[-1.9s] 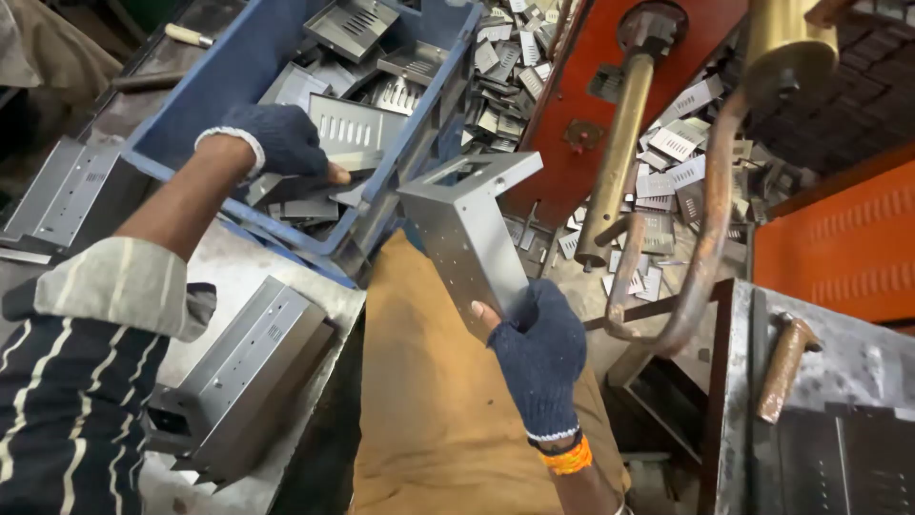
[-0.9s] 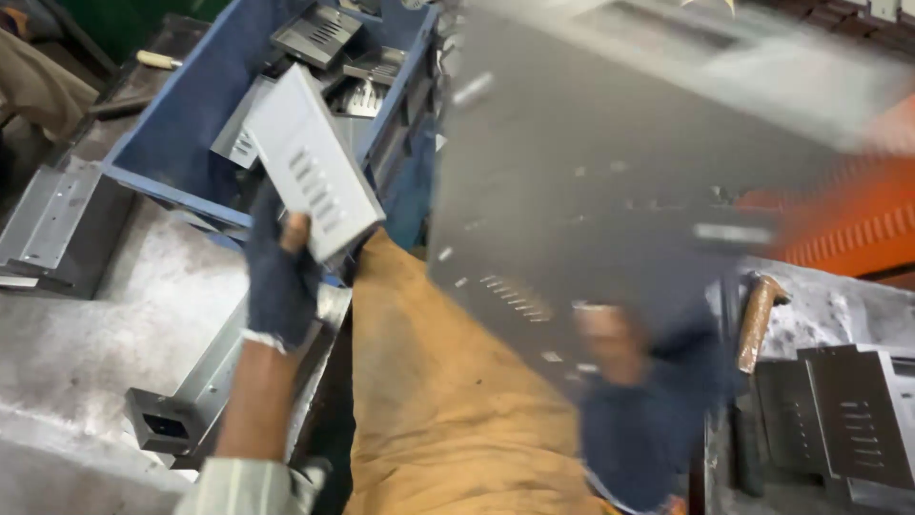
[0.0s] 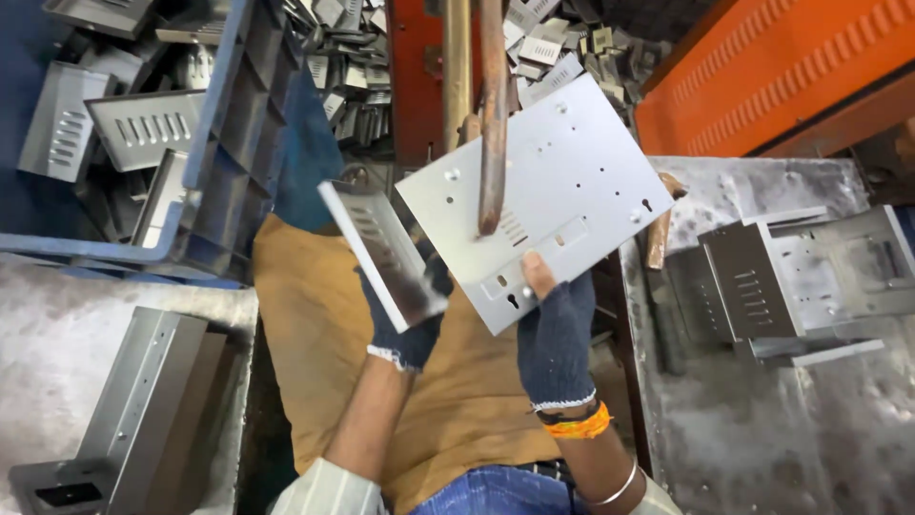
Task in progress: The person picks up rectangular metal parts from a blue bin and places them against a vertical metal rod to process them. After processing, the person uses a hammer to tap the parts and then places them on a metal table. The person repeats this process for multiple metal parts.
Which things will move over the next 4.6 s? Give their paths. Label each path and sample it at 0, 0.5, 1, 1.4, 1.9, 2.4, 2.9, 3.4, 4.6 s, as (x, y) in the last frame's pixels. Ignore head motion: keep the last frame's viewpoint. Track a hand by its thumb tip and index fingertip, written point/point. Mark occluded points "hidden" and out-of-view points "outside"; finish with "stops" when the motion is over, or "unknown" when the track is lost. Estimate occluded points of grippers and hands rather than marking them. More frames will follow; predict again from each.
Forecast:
bent sheet-metal chassis: (536, 200) (539, 198) (531, 198) (533, 192) (529, 188) (521, 128) (526, 131) (531, 131) (552, 155)
small louvered metal plate: (380, 255) (435, 255) (429, 255) (431, 244) (426, 254) (424, 181) (422, 176) (428, 193) (521, 260)
left hand: (364, 249)/(411, 226) (405, 237)/(456, 220) (399, 233)/(441, 223) (399, 222)/(442, 228) (442, 273)/(404, 213) (458, 214)/(401, 156) (458, 213)/(401, 151) (428, 206)/(391, 156) (449, 221)/(465, 205)
right hand: (537, 262)/(552, 227) (527, 267)/(547, 226) (524, 267)/(543, 226) (524, 262)/(543, 224) (527, 263)/(548, 222) (521, 188)/(526, 155) (523, 183)/(531, 148) (529, 193)/(537, 154) (595, 180)/(586, 157)

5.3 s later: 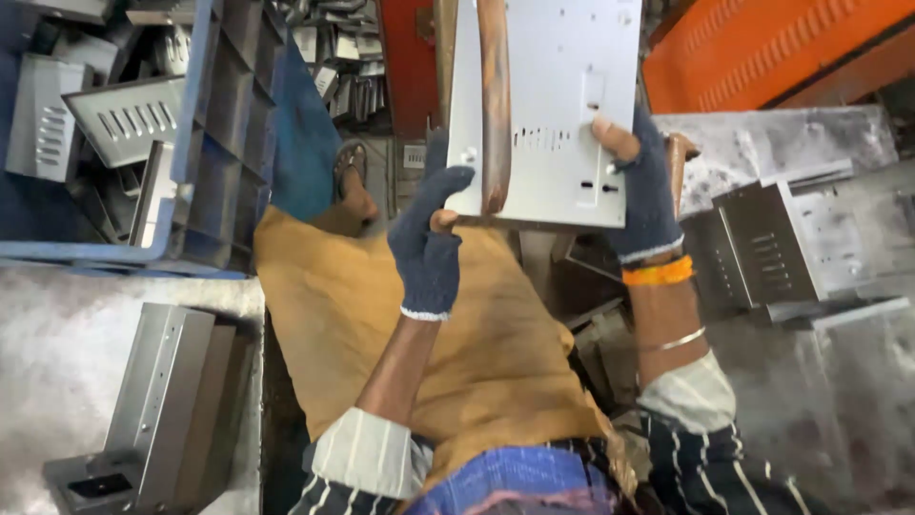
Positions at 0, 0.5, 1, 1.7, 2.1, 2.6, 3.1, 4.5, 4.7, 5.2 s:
bent sheet-metal chassis: (543, 107) (538, 91) (515, 84) (449, 95) (532, 151) (546, 186) (588, 172) (580, 181) (523, 250) (367, 204)
small louvered metal plate: (532, 226) hidden hidden (438, 226) (493, 246) (455, 203) (457, 202) (447, 203) (429, 274) (502, 216)
left hand: (448, 211)/(456, 180) (494, 232)/(460, 164) (459, 222)/(421, 163) (369, 210)/(362, 182) (446, 215)/(400, 192) (472, 203)/(434, 122) (442, 245)/(440, 130) (421, 179)/(426, 135) (331, 255)/(371, 224) (447, 172)/(402, 205)
right hand: (599, 125)/(589, 89) (597, 114)/(579, 76) (569, 111)/(550, 82) (521, 125)/(516, 91) (581, 184)/(577, 161) (513, 161)/(523, 171) (517, 175)/(543, 193) (503, 189)/(518, 194) (506, 225)/(532, 263) (508, 232)/(516, 166)

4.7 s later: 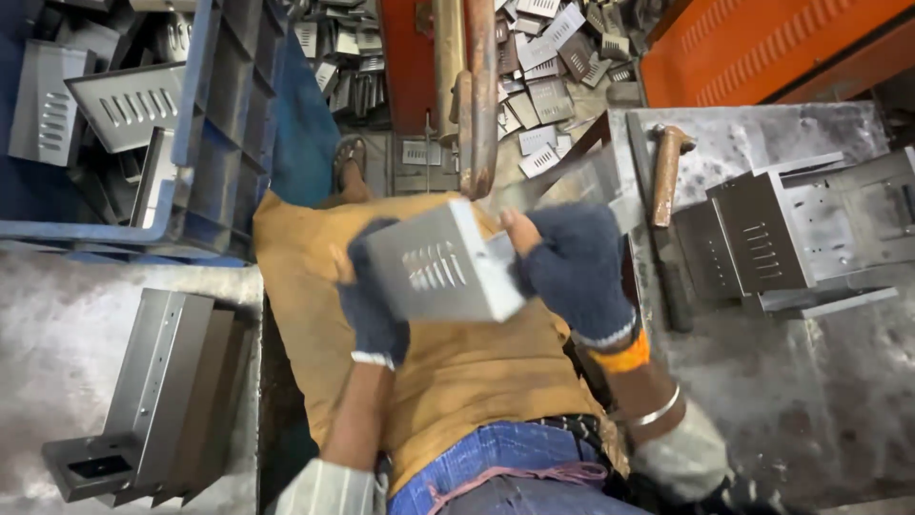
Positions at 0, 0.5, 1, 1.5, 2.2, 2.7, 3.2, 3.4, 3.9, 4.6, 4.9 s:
bent sheet-metal chassis: (522, 243) (372, 192) (369, 160) (372, 145) (505, 292) (913, 204) (869, 215) (797, 239) stops
small louvered metal plate: (429, 265) (501, 207) (508, 185) (510, 158) (605, 271) outside (749, 240) stops
bent sheet-metal chassis: (140, 389) (140, 389) (140, 389) (140, 389) (140, 389) (140, 389) (140, 389) (140, 389) (135, 390) (201, 177) (262, 159)
small louvered metal plate: (129, 106) (129, 106) (129, 106) (129, 106) (129, 106) (129, 106) (129, 106) (129, 106) (129, 106) (129, 106) (171, 103)
left hand: (333, 245)/(373, 216) (449, 164)/(404, 195) (457, 153)/(408, 167) (459, 145)/(412, 158) (583, 272)/(560, 291) (764, 314)/(749, 303) (610, 277)/(626, 258) (505, 257)/(513, 254) (185, 389)/(103, 374) (89, 147)/(78, 140) (180, 118)/(173, 67)
right hand: (506, 217)/(531, 255) (507, 223)/(516, 159) (488, 221)/(511, 146) (514, 180)/(518, 124) (619, 211)/(593, 236) outside (830, 237)/(822, 254) (554, 261)/(553, 254) (303, 382)/(301, 371) (352, 258)/(371, 225) (373, 248)/(400, 219)

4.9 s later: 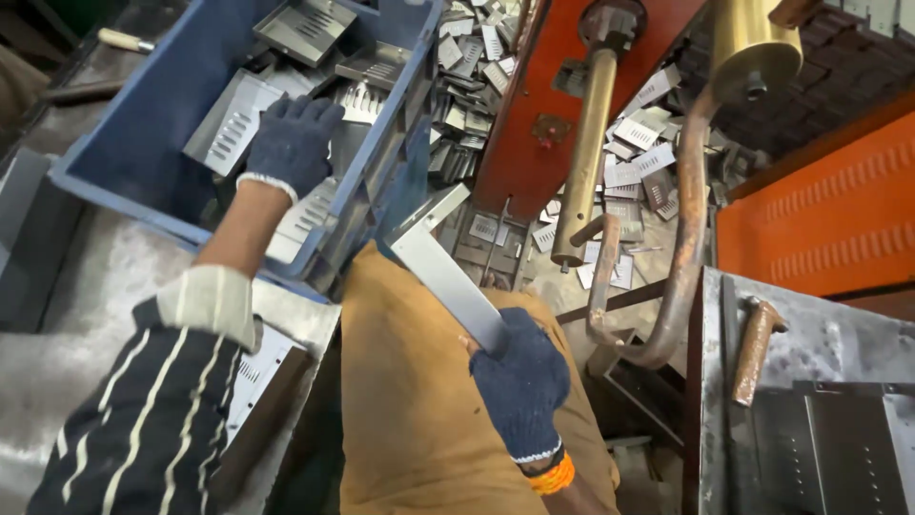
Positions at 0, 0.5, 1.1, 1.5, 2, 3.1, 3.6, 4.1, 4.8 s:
bent sheet-metal chassis: (443, 272) (441, 289) outside (772, 408) (739, 391) (804, 363) (773, 340) (787, 348) (831, 399)
small louvered metal plate: (322, 140) (208, 125) (459, 350) (479, 308) (544, 347) (564, 284) (566, 274) (565, 299) (633, 403)
left hand: (323, 154)/(337, 112) (218, 119)/(214, 118) (426, 336)/(457, 319) (458, 307)/(516, 303) (518, 326)/(543, 339) (603, 345)/(536, 248) (596, 329)/(544, 241) (536, 290)/(551, 261) (592, 352)/(614, 310)
right hand: (464, 341)/(499, 321) (446, 347)/(484, 355) outside/(912, 427) (698, 392)/(676, 342) (653, 404)/(659, 363) (674, 340)/(677, 298) (670, 330)/(669, 296) (678, 351)/(687, 308) (727, 340)/(720, 307)

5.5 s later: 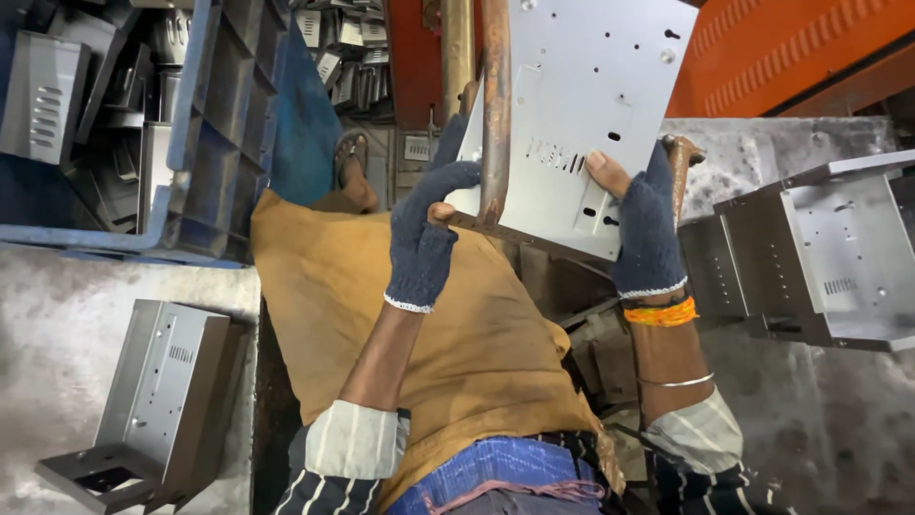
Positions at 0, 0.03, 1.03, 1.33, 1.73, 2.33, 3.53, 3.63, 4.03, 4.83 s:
bent sheet-metal chassis: (569, 122) (569, 123) (549, 92) (531, 72) (517, 74) (470, 88) (612, 178) (606, 178) (587, 174) (394, 255)
small louvered metal plate: (526, 240) (525, 241) (525, 223) (525, 217) (495, 224) (445, 220) (466, 195) (466, 201) (459, 193) (509, 240)
left hand: (453, 205)/(470, 176) (453, 202)/(469, 177) (498, 241)/(464, 184) (467, 226)/(429, 162) (421, 227)/(409, 183) (377, 213)/(369, 188) (482, 236)/(451, 129) (478, 243)/(457, 140) (477, 203)/(454, 138) (457, 203)/(419, 233)
right hand: (593, 159)/(607, 123) (593, 159)/(604, 122) (591, 126)/(578, 93) (578, 111)/(566, 88) (555, 117)/(534, 91) (527, 116)/(516, 80) (523, 170)/(554, 197) (525, 174)/(557, 202) (521, 181)/(536, 181) (568, 222)/(573, 191)

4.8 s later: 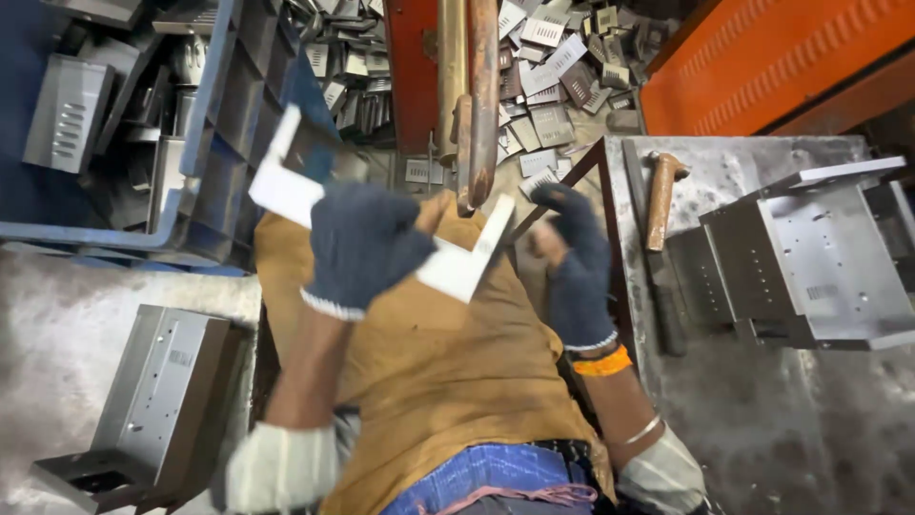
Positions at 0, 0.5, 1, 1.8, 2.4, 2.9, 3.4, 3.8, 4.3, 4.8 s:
bent sheet-metal chassis: (372, 229) (374, 141) (382, 132) (421, 226) outside outside (813, 260) stops
small louvered metal plate: (493, 236) (501, 180) (503, 188) (504, 229) (859, 318) (817, 226) (803, 242) stops
bent sheet-metal chassis: (143, 401) (143, 401) (143, 401) (143, 401) (143, 401) (143, 401) (143, 401) (141, 410) (115, 278) (311, 198)
left hand: (445, 202)/(408, 232) (447, 172)/(416, 176) (455, 176)/(418, 181) (458, 224)/(432, 230) (814, 352)/(848, 319) (709, 331)/(709, 317) (340, 266)/(340, 259) (206, 405)/(177, 402) (38, 348)/outside (199, 181)/(163, 175)
right hand: (553, 224)/(558, 195) (471, 226)/(500, 148) (490, 230)/(507, 157) (510, 256)/(530, 172) outside (826, 243)/(871, 221) (417, 300)/(401, 293) (319, 364)/(306, 359) (289, 319)/(304, 289) (385, 269)/(417, 251)

